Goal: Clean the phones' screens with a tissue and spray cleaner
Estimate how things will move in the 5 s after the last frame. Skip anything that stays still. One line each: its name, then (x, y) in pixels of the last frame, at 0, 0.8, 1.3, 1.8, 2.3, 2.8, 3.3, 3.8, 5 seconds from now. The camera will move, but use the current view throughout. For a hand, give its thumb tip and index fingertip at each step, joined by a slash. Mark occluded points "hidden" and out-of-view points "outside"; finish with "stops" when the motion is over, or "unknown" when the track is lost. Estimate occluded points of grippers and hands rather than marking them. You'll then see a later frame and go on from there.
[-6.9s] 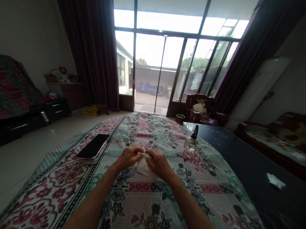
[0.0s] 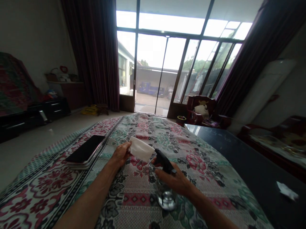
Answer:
folded white tissue: (142, 149) (139, 142) (140, 140) (138, 139) (138, 139) (139, 139) (139, 140) (139, 140) (138, 145)
clear spray bottle with black trigger: (166, 184) (165, 184) (166, 184) (152, 187) (166, 181) (147, 180) (152, 175) (163, 171) (167, 162)
left hand: (131, 142)/(132, 144) (127, 140)/(129, 138) (129, 138)/(130, 137) (128, 137)/(129, 137) (127, 137)/(127, 138) (130, 138)/(130, 139) (130, 138)/(129, 138) (128, 138)/(129, 138) (128, 143)/(129, 141)
right hand: (157, 170)/(153, 164) (157, 170)/(153, 165) (157, 170)/(154, 165) (142, 166)/(140, 166) (158, 162)/(156, 162) (138, 162)/(141, 166) (144, 158)/(143, 161) (157, 155)/(153, 158) (163, 147)/(162, 146)

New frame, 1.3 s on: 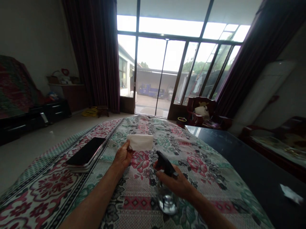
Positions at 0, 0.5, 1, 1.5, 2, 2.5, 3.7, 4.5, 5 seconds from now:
folded white tissue: (141, 142) (139, 141) (138, 141) (139, 142) (139, 142) (140, 142) (138, 147) stops
clear spray bottle with black trigger: (167, 188) (153, 191) (167, 184) (148, 183) (153, 178) (164, 174) (167, 165) (197, 146) (197, 146)
left hand: (130, 141)/(130, 139) (129, 139)/(129, 139) (127, 139)/(128, 140) (130, 140)/(130, 141) (130, 140)/(130, 141) (128, 141)/(129, 140) (129, 145)/(129, 144) stops
right hand: (158, 173)/(155, 167) (143, 169)/(141, 168) (159, 164)/(157, 165) (139, 165)/(141, 169) (144, 160)/(143, 164) (157, 157)/(154, 161) (164, 149)/(163, 148) (191, 143)/(201, 136) (191, 151)/(203, 145)

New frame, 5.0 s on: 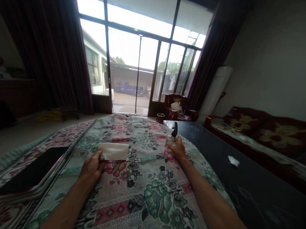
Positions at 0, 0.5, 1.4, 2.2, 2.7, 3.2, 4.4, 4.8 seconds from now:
folded white tissue: (114, 151) (114, 151) (125, 168) (125, 170) (136, 181) stops
dark smartphone: (37, 169) (37, 169) (37, 169) (37, 169) (37, 169) (45, 163) (119, 159) (122, 156)
left hand: (102, 151)/(102, 149) (103, 149)/(102, 150) (123, 155)/(124, 159) (119, 160)/(125, 151) (96, 151)/(99, 145) (45, 172)/(38, 167) (111, 157)/(115, 152) (111, 155)/(117, 151)
right hand: (167, 143)/(177, 136) (169, 148)/(174, 143) (128, 160)/(128, 158) (126, 162)/(127, 163) (137, 155)/(136, 156) (134, 160)/(133, 154) (131, 147)/(128, 146) (133, 146)/(129, 147)

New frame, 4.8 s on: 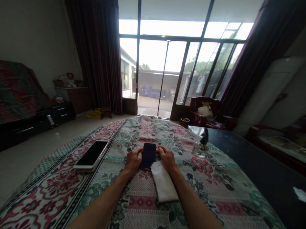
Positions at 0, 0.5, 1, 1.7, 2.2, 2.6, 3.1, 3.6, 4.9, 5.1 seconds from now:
folded white tissue: (164, 183) (164, 183) (164, 183) (164, 183) (163, 185) (159, 169) (164, 166) (157, 164) (147, 154) (149, 146)
right hand: (160, 148)/(156, 148) (160, 148)/(156, 149) (160, 148)/(156, 148) (162, 147)/(158, 148) (159, 166)/(160, 168) (162, 174)/(158, 176) (167, 159)/(163, 162) (158, 155)/(160, 164) (149, 159)/(146, 156) (151, 148)/(150, 149)

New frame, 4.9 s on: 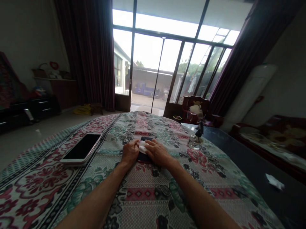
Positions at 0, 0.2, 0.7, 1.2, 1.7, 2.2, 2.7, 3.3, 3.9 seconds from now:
folded white tissue: (143, 147) (145, 139) (142, 147) (144, 139) (147, 141) (150, 139) (145, 144) (145, 140) (146, 153)
left hand: (136, 144)/(140, 140) (136, 145)/(140, 139) (134, 144)/(137, 136) (136, 145)/(138, 137) (148, 161)/(147, 143) (148, 163)/(146, 144) (146, 161)/(145, 149) stops
right hand: (146, 151)/(143, 149) (148, 141)/(146, 143) (148, 151)/(143, 153) (147, 140)/(144, 140) (151, 143)/(148, 141) (153, 141)/(150, 137) (148, 144)/(143, 146) (148, 140)/(144, 143) (149, 156)/(144, 159)

